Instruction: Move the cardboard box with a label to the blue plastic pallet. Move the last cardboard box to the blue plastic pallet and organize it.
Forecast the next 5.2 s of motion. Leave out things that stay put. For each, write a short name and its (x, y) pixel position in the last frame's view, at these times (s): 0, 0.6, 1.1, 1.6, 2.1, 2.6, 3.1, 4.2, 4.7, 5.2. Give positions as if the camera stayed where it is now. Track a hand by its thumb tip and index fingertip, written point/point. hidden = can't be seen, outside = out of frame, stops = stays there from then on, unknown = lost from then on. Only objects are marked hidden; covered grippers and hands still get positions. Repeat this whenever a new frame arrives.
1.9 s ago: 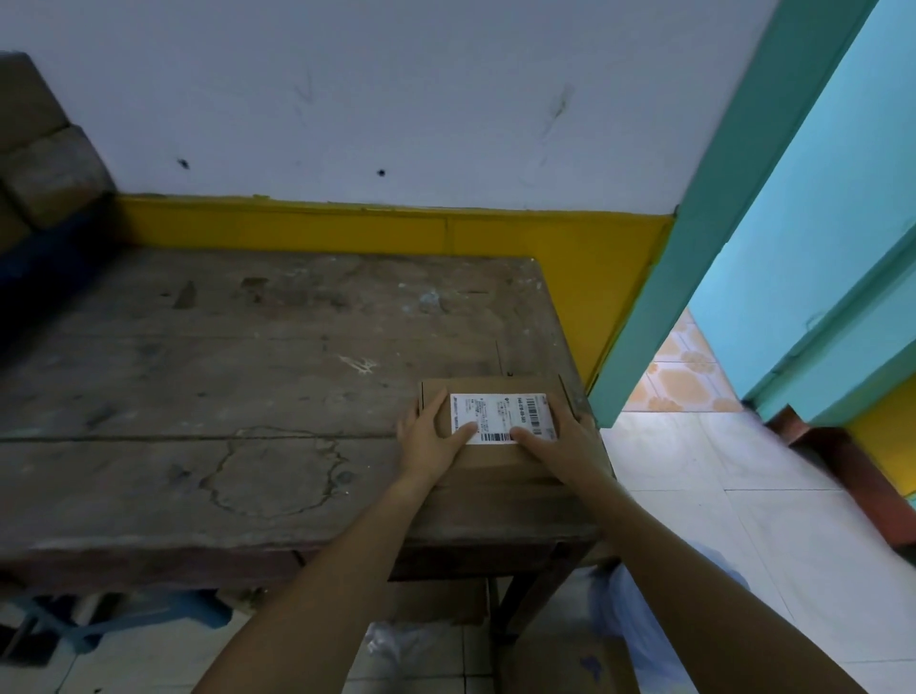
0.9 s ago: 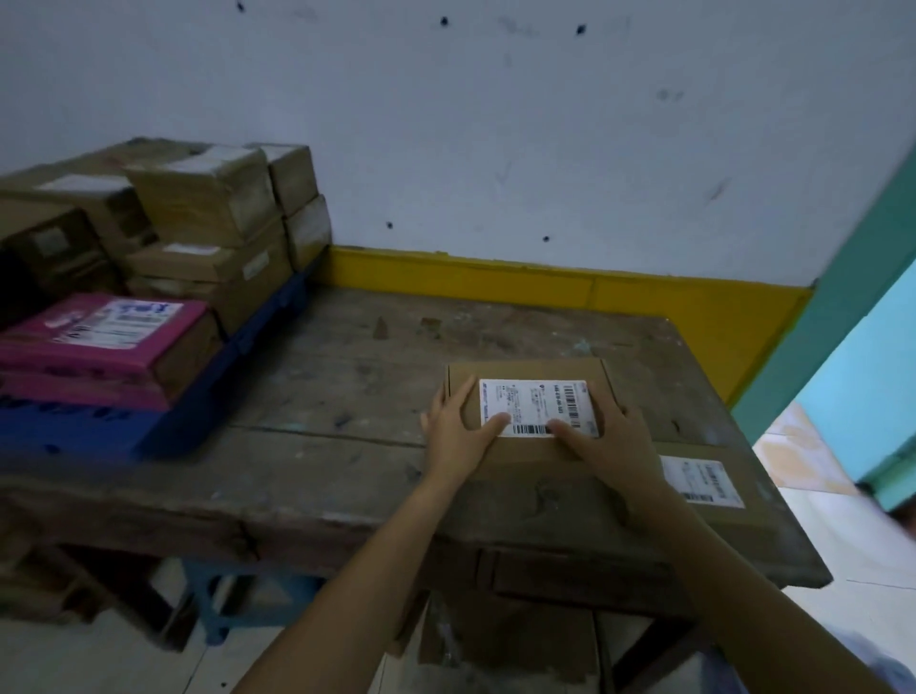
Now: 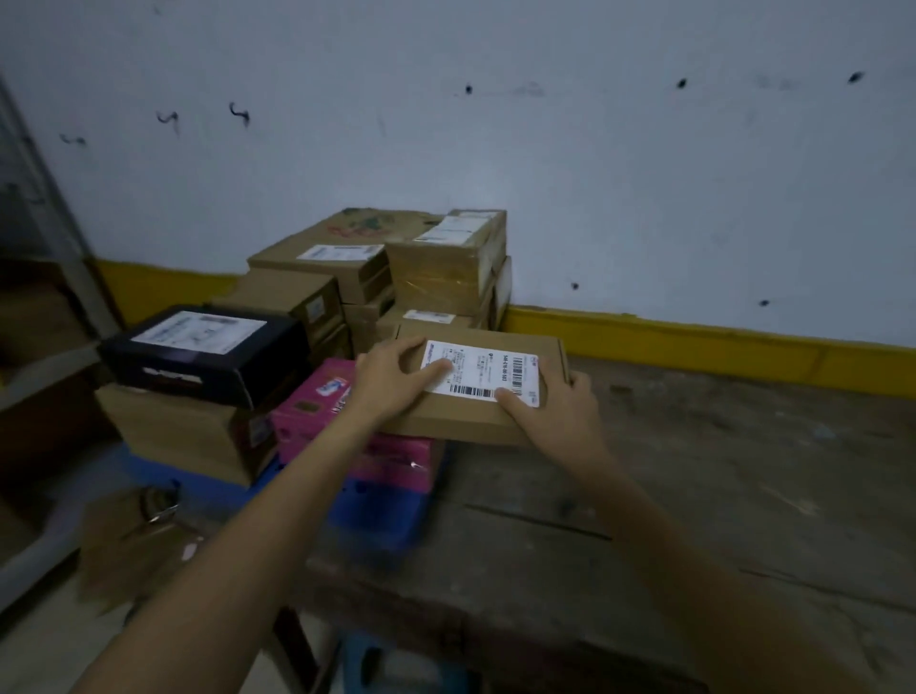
flat brown cardboard box with white label: (475, 382) (381, 382) (371, 383) (372, 384) (367, 381) (366, 396) stops
left hand: (449, 359)/(422, 334) (372, 368)/(359, 348) (367, 362)/(374, 351) (367, 362)/(374, 351) (367, 357)/(374, 345) (496, 371)/(492, 342) (723, 431)/(703, 399) outside outside outside/(879, 464)
right hand: (497, 384)/(541, 357) (403, 383)/(450, 362) (391, 383)/(436, 366) (376, 436)/(440, 360) (375, 431)/(441, 357) (519, 452)/(555, 388) (762, 525)/(765, 456) outside outside outside

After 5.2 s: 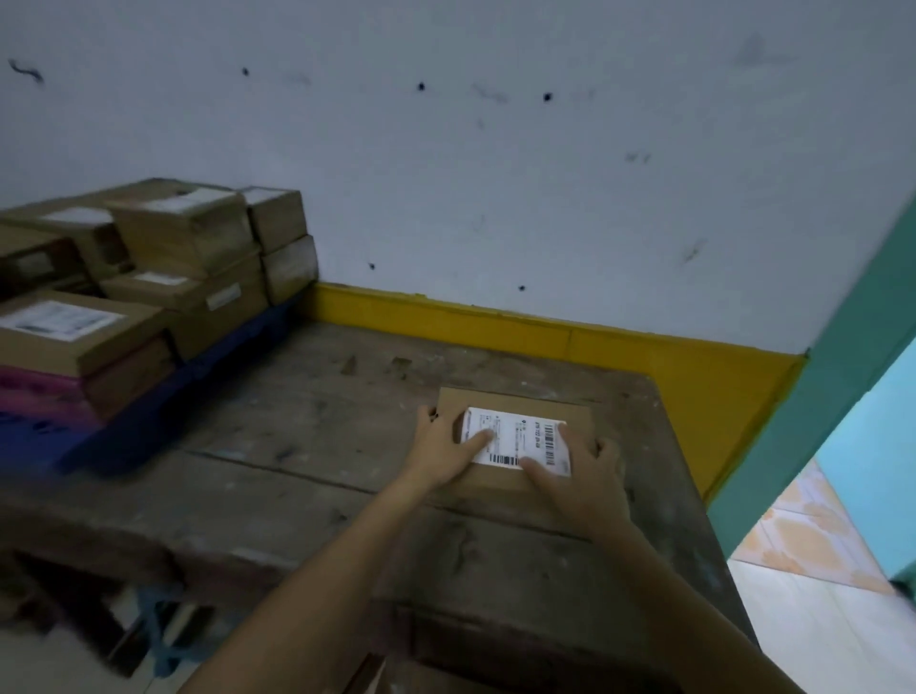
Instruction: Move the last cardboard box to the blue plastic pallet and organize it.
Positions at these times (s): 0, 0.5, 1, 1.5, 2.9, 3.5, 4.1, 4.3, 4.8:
flat brown cardboard box with white label: (514, 446) (243, 412) (138, 309) (30, 289) (17, 310) (22, 308) (17, 306) (10, 305) (23, 306)
left hand: (488, 430)/(467, 404) (217, 403)/(209, 365) (118, 297)/(118, 273) (27, 274)/(51, 258) outside/(56, 295) outside/(54, 295) outside/(49, 289) outside outside
right hand: (524, 454)/(565, 420) (265, 421)/(333, 376) (163, 315)/(233, 286) (52, 296)/(131, 274) (79, 384)/(105, 298) (89, 372)/(107, 299) (62, 371)/(106, 297) (13, 343)/(118, 300) (27, 323)/(123, 306)

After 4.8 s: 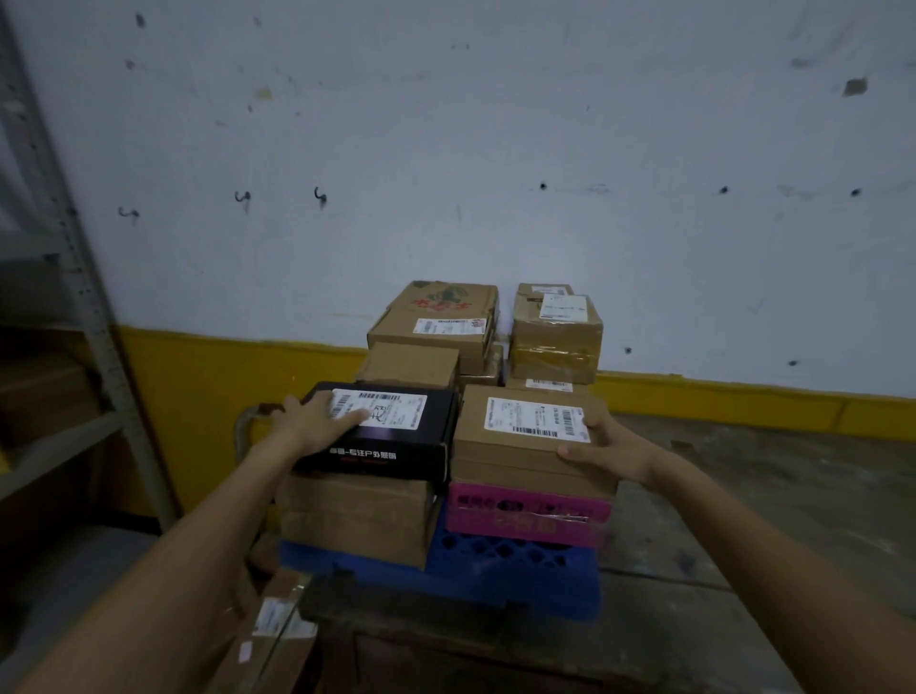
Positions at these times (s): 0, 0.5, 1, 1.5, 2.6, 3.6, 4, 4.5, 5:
shallow brown box with red-stamped label: (432, 336) (432, 336) (432, 336) (432, 336) (432, 336) (432, 336) (432, 336) (437, 335) (455, 336)
left hand: (364, 411)/(327, 391) (356, 405)/(326, 385) (349, 435)/(306, 381) (347, 434)/(304, 384) (380, 368)/(353, 336) (423, 355)/(403, 341) (419, 329)/(399, 304) (425, 328)/(406, 324) (441, 330)/(425, 325)
right hand: (552, 449)/(579, 419) (554, 447)/(576, 419) (554, 446)/(574, 420) (555, 446)/(576, 418) (532, 389)/(558, 362) (477, 407)/(493, 371) (511, 329)/(534, 292) (527, 344)/(545, 308) (521, 345)/(539, 306)

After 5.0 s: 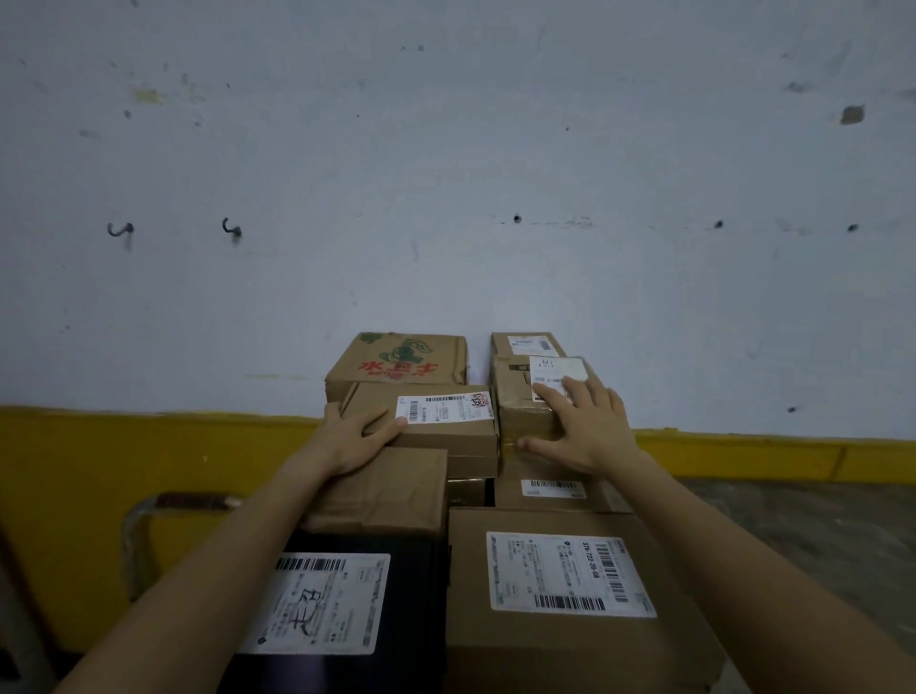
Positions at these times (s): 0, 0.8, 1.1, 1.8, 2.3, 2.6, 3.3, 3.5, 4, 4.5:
left hand: (403, 417)/(380, 404) (391, 376)/(373, 368) (406, 374)/(384, 369) (462, 389)/(448, 367) (463, 395)/(455, 379) (448, 439)/(445, 407) (452, 552)/(440, 479) (446, 533)/(436, 475) outside/(442, 605) outside/(448, 587)
right hand: (517, 435)/(534, 377) (518, 435)/(536, 374) (517, 435)/(536, 375) (516, 440)/(535, 374) (514, 438)/(535, 375) (507, 462)/(530, 380) (496, 575)/(504, 501) (495, 571)/(504, 497) outside/(480, 562) outside/(478, 558)

